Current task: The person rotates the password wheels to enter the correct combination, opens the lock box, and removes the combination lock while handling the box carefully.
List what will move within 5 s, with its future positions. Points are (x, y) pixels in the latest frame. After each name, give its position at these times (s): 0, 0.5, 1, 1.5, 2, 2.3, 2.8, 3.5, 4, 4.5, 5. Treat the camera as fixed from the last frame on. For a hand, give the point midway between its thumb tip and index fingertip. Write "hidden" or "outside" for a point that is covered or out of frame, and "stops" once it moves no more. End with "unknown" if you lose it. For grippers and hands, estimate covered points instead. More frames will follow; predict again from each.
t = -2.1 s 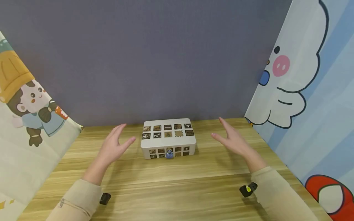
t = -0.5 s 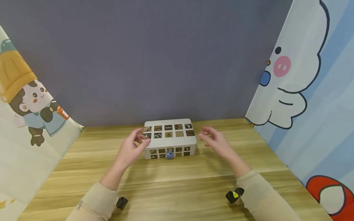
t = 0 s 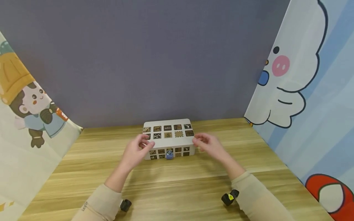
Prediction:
left hand: (153, 141) (159, 149) (162, 152) (164, 157) (164, 158) (165, 158) (166, 161) stops
right hand: (196, 140) (188, 145) (183, 149) (180, 155) (179, 157) (179, 157) (177, 159) (174, 161) (173, 162) stops

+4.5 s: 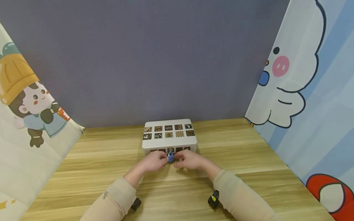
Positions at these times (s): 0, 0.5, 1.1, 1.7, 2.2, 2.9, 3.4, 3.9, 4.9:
right hand: (175, 163) (175, 164) (178, 162) (180, 158) (178, 156) (175, 158) (173, 159) stops

